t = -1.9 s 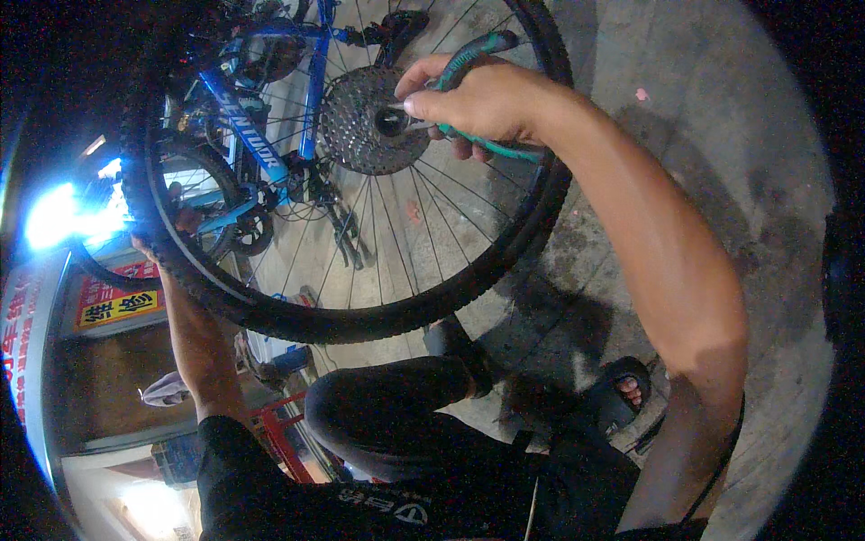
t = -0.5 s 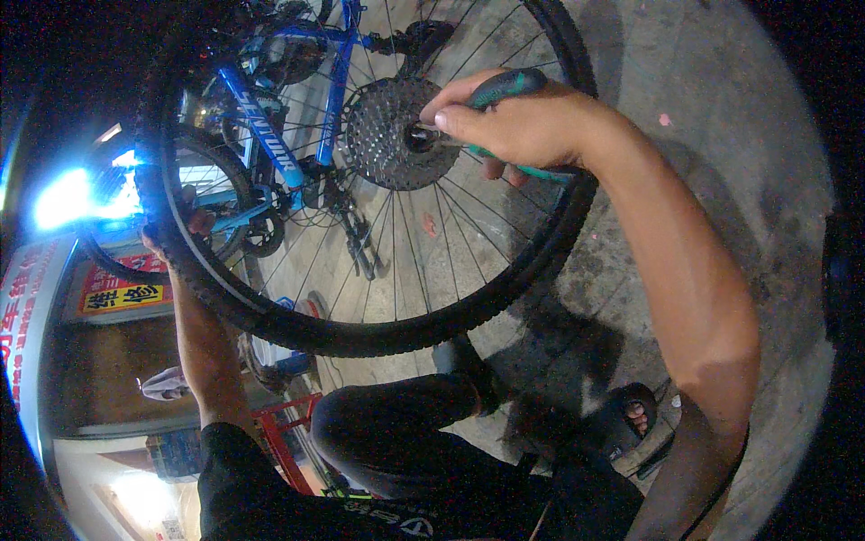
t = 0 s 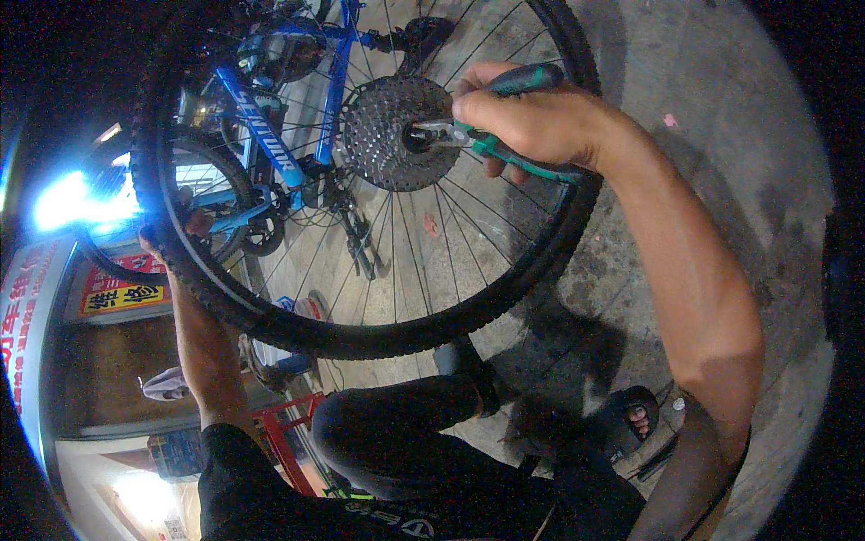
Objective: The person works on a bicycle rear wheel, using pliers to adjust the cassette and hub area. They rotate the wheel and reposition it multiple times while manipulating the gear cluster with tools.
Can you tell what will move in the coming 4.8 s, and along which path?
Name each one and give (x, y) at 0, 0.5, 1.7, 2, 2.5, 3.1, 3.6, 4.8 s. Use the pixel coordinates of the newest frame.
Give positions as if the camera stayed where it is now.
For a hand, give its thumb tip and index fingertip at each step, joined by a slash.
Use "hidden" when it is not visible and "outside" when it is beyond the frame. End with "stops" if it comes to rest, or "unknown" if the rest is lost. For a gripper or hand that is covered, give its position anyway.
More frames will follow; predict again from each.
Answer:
bicycle rear wheel with cassette: (381, 135) (385, 136) (383, 136) (382, 133) (383, 133) (385, 136) (380, 137) (329, 149)
green-handled pliers: (492, 124) (472, 111) (480, 102) (479, 107) (476, 99) (484, 109) (517, 136) (550, 145)
left hand: (142, 243)/(166, 187) (140, 246)/(170, 178) (135, 246)/(165, 181) (135, 244)/(163, 179) (134, 253)/(160, 183) (137, 254)/(156, 183) (133, 256)/(150, 181) (142, 223)/(159, 147)
right hand: (439, 112)/(448, 117) (434, 117)/(474, 133) (442, 125)/(454, 108) (443, 133)/(459, 114) (439, 125)/(454, 109) (443, 135)/(455, 120) (471, 150)/(471, 127) (515, 145)/(503, 119)

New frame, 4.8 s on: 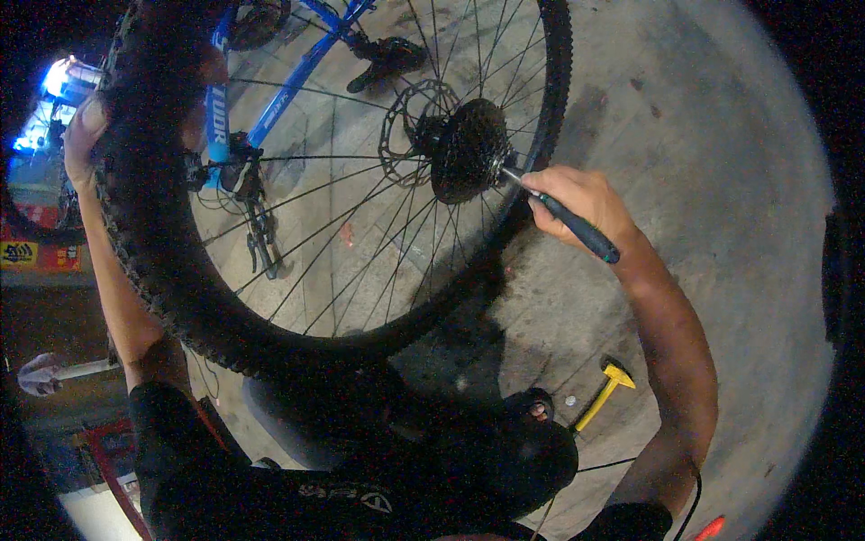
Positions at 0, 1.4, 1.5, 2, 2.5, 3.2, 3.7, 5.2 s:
bicycle rear wheel with cassette: (406, 151) (405, 147) (396, 148) (394, 150) (390, 157) (505, 274) (429, 224) (472, 289)
green-handled pliers: (561, 214) (496, 203) (490, 203) (485, 206) (493, 209) (553, 214) (599, 219) (618, 260)
left hand: (107, 142)/(169, 39) (95, 156)/(162, 73) (93, 156)/(160, 73) (92, 165)/(157, 88) (84, 186)/(140, 118) unknown
right hand: (533, 204)/(531, 182) (455, 190)/(493, 140) (449, 191)/(486, 139) (442, 195)/(482, 138) (441, 203)/(492, 141) (552, 193)/(582, 157) (559, 201)/(592, 157) (602, 206)/(597, 185)

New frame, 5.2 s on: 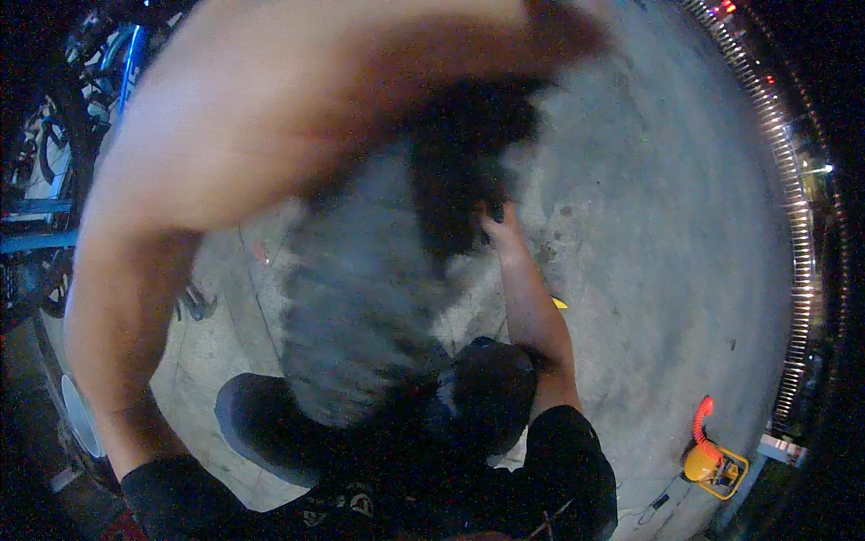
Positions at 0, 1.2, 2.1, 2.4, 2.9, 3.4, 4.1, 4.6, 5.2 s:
bicycle rear wheel with cassette: (399, 243) (323, 190) (376, 230) (375, 229) (376, 229) (366, 228) (374, 231) stops
green-handled pliers: (492, 214) (483, 249) (522, 278) (520, 281) (550, 265) (437, 223) (383, 201) (378, 201) (366, 208)
left hand: (252, 77)/(300, 61) (105, 283)/(95, 266) (247, 251)/(239, 255) (246, 259)/(226, 264) (252, 280)/(237, 281) (389, 258)/(362, 210) (382, 250)/(365, 206) stops
right hand: (471, 178)/(464, 165) (458, 239)/(474, 233) (510, 270)/(522, 263) (507, 272)/(521, 262) (542, 254)/(547, 244) (427, 234)/(422, 212) (380, 220)/(380, 211) (378, 221)/(377, 214) (377, 223)/(388, 213)

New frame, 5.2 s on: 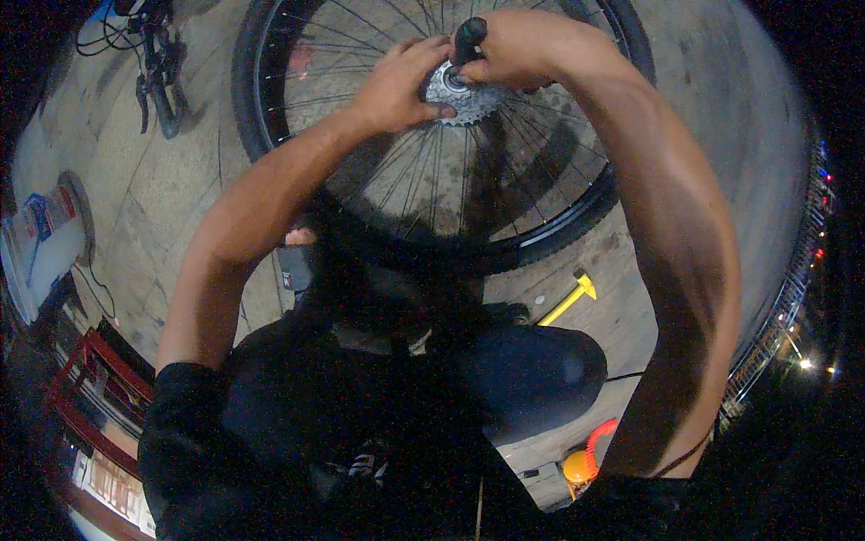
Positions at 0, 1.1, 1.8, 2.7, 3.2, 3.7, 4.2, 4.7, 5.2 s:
green-handled pliers: (466, 46) (486, 64) (479, 63) (454, 83) (469, 92) (465, 108) (455, 115) stops
left hand: (446, 111)/(454, 48) (469, 52)/(482, 29) (462, 45)/(471, 25) (434, 96)/(447, 59) (427, 137)/(442, 100) (421, 158)/(438, 111) (416, 140)/(425, 114) (416, 132)/(431, 106) (419, 140)/(430, 115)
right hand: (475, 75)/(493, 70) (533, 85)/(530, 90) (530, 75)/(520, 70) (503, 100)/(487, 74) (503, 93)/(496, 72) (498, 115)/(497, 102) (477, 142)/(477, 123) (469, 143)/(468, 127) (482, 137)/(476, 117)

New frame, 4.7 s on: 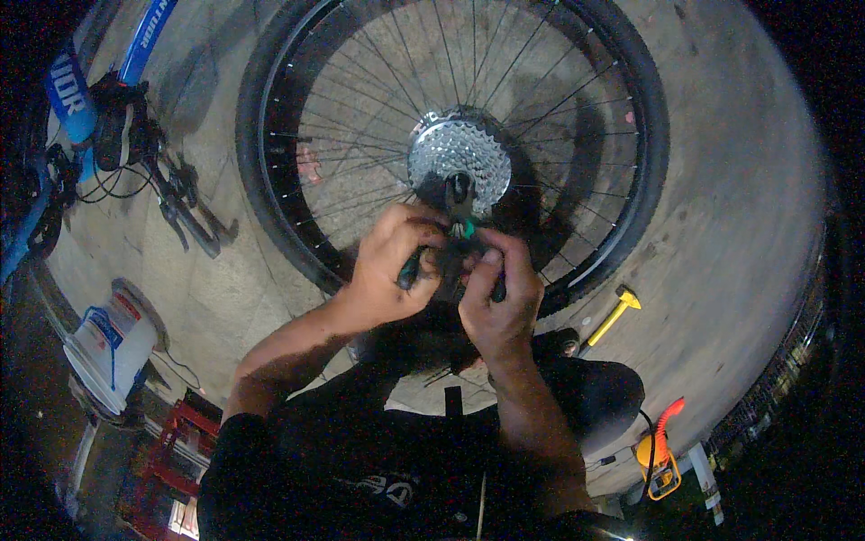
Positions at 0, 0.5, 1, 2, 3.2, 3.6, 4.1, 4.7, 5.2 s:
green-handled pliers: (459, 230) (461, 229) (467, 229) (462, 223) (489, 216) (485, 214) (484, 211) (481, 256) (479, 262)
left hand: (430, 258)/(437, 236) (436, 262)/(439, 242) (448, 267)/(449, 245) (423, 269)/(425, 223) (478, 224)/(486, 231) (472, 223)/(477, 235) (481, 222)/(488, 239) (481, 223)/(492, 235) (481, 180)/(495, 202)
right hand: (483, 254)/(479, 234) (493, 250)/(484, 229) (495, 246)/(490, 222) (499, 218)/(490, 204) (512, 208)/(509, 206) (501, 206)/(506, 194) (488, 205)/(500, 191) (471, 227)/(477, 203) (438, 215)/(464, 173)

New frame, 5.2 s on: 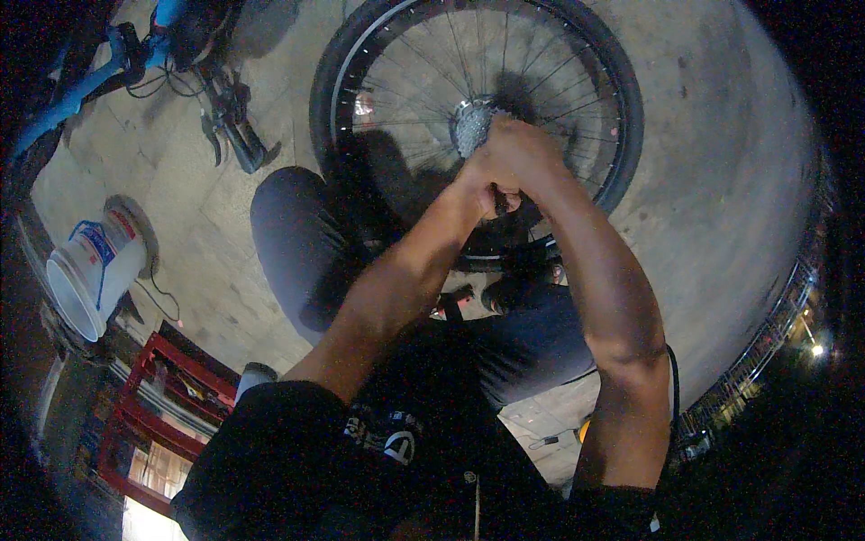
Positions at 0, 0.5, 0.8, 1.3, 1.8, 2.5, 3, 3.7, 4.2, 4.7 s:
green-handled pliers: (499, 197) (503, 171) (484, 170) (492, 171) (489, 161) (490, 163) (490, 162) (498, 166) stops
left hand: (508, 144)/(514, 161) (495, 137)/(513, 151) (486, 132)/(492, 152) (515, 133)/(496, 151) (471, 140)/(478, 164) (480, 174)/(470, 159) (479, 176)/(475, 169) (485, 175)/(478, 165) (490, 175)/(480, 163) (492, 181)/(486, 168)
right hand: (482, 158)/(500, 137) (494, 184)/(518, 172) (483, 184)/(497, 172) (476, 189)/(495, 163) (491, 200)/(501, 168) (511, 190)/(510, 170) (514, 175)/(514, 165) (520, 165)/(518, 155) (518, 159)/(518, 158) (514, 160)/(517, 154)

